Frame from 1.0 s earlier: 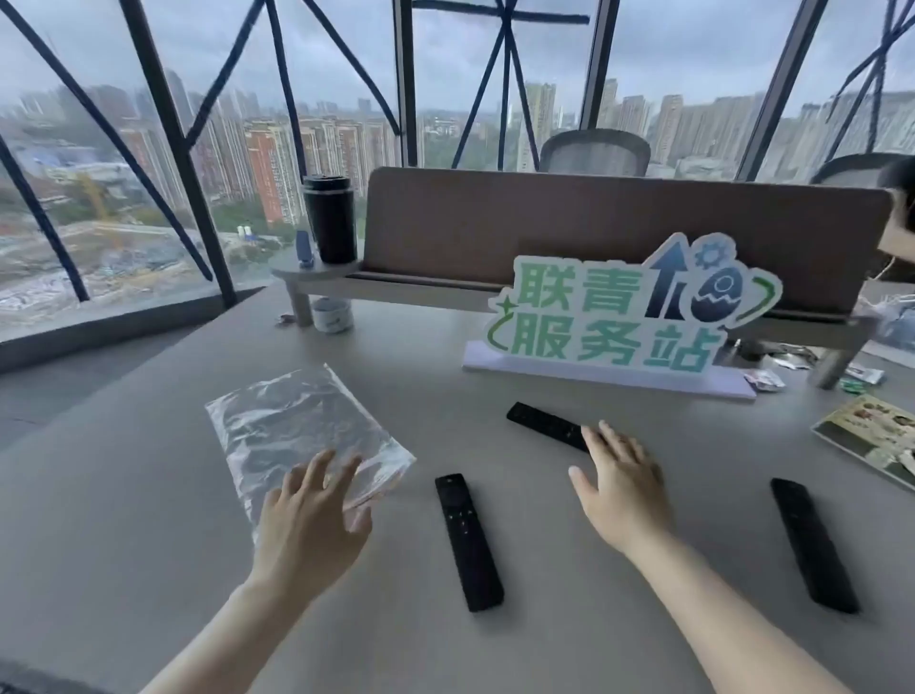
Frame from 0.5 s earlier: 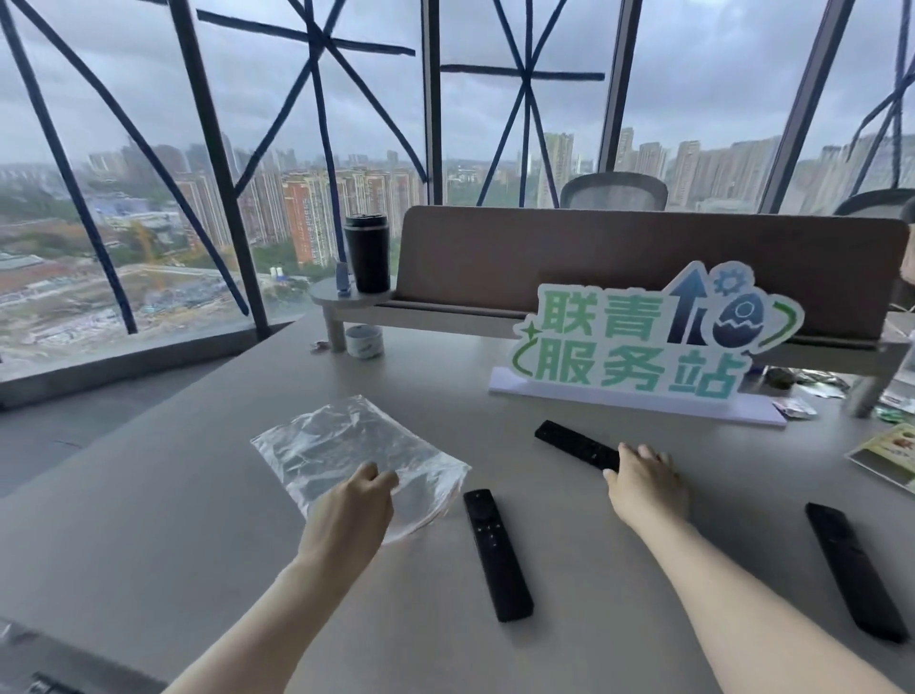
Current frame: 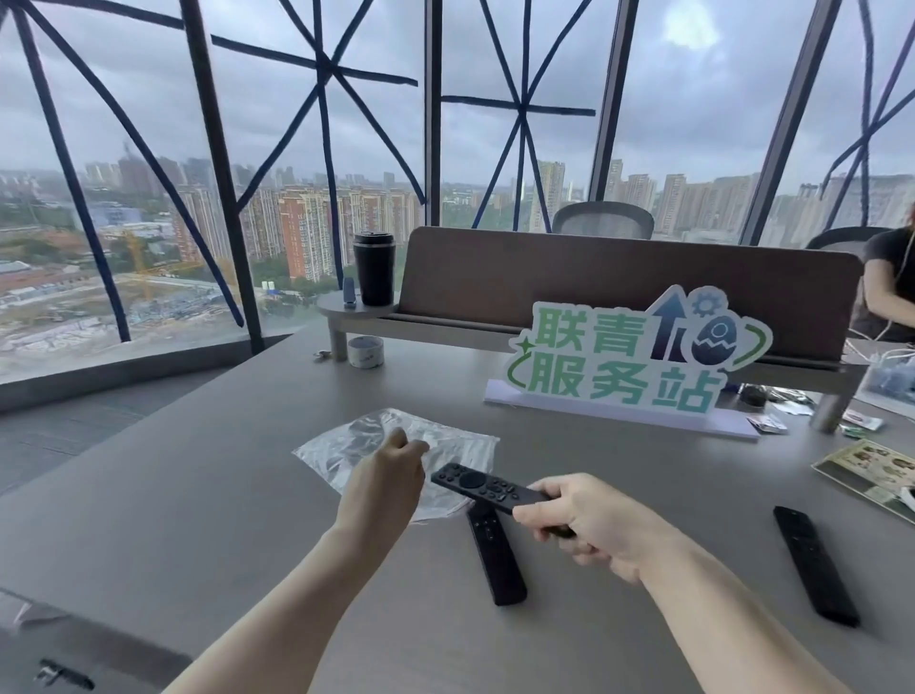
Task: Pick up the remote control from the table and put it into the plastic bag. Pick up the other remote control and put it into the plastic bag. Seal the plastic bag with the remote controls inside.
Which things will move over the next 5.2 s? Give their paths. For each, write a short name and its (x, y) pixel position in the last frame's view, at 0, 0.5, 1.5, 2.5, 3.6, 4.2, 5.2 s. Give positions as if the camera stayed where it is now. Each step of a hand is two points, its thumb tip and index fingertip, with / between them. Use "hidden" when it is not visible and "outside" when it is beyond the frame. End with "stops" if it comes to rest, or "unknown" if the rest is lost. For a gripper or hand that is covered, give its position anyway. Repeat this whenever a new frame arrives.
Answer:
clear plastic zip bag: (397, 461) (366, 489) (451, 537) (475, 562) (458, 558) (573, 518) (735, 587)
black remote control: (495, 548) (490, 544) (512, 567) hidden hidden hidden hidden
black remote control: (816, 565) (816, 565) (816, 565) (774, 580) hidden hidden hidden
left hand: (405, 467)/(416, 465) (364, 474)/(378, 468) (519, 465)/(536, 460) (525, 519)/(523, 531) (477, 591)/(493, 555) (474, 336)/(476, 326) (659, 404)/(661, 414)
right hand: (516, 522)/(518, 523) (493, 535)/(522, 543) (540, 540)/(532, 572) (793, 598)/(803, 623) (587, 540)/(568, 540) (702, 329)/(678, 319) (698, 409)/(696, 416)

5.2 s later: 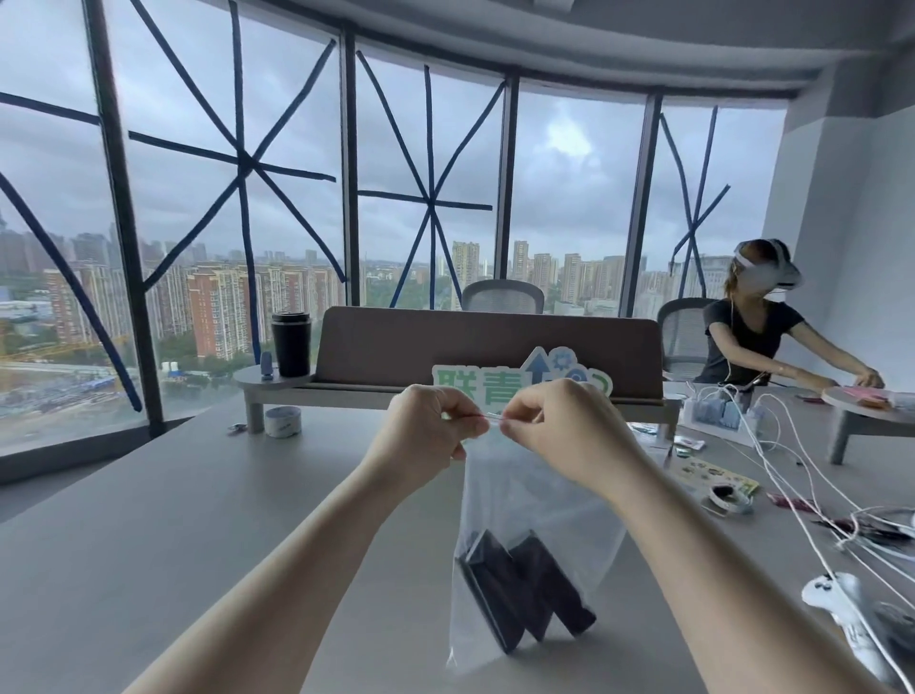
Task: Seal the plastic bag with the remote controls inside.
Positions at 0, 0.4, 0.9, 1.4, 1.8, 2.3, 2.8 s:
clear plastic zip bag: (532, 537) (529, 525) (522, 529) (484, 523) (445, 516) (395, 519) (314, 408)
left hand: (483, 423)/(482, 429) (485, 411)/(483, 416) (477, 411)/(477, 416) (412, 407)/(415, 413) (368, 397)/(372, 402) (319, 408)/(325, 407) (252, 392)/(255, 388)
right hand: (500, 422)/(502, 427) (495, 413)/(497, 418) (488, 407)/(491, 415) (531, 424)/(538, 436) (533, 416)/(542, 435) (460, 398)/(486, 413) (364, 392)/(369, 401)

